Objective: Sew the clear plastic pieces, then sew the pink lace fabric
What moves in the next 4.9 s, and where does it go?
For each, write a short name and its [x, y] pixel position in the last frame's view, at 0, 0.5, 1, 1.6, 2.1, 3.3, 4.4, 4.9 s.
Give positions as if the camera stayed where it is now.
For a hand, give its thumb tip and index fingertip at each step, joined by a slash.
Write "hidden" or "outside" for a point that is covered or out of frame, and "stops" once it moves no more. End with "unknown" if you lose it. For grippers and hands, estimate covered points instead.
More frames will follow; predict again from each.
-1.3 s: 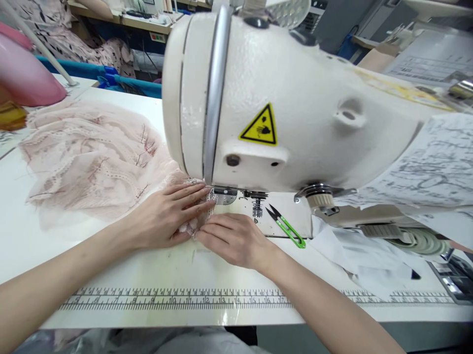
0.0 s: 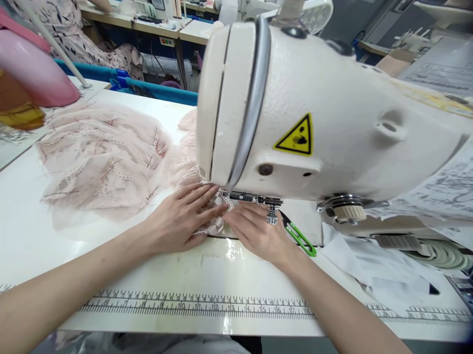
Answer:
pink lace fabric piece: [186, 171] [186, 165] [184, 165] [183, 162] [186, 161] [180, 164] [194, 147] [193, 146]
left hand: [209, 228]/[228, 204] [211, 225]/[218, 219] [211, 215]/[214, 211] [212, 213]/[217, 204] [211, 215]/[223, 202] [212, 214]/[220, 198] [210, 182]/[210, 180] [118, 183]/[121, 153]
right hand: [232, 219]/[228, 218] [227, 222]/[219, 227] [223, 218]/[216, 222] [231, 210]/[220, 212] [230, 205]/[227, 203] [226, 214]/[220, 202] [232, 208]/[231, 205] [232, 210]/[230, 204]

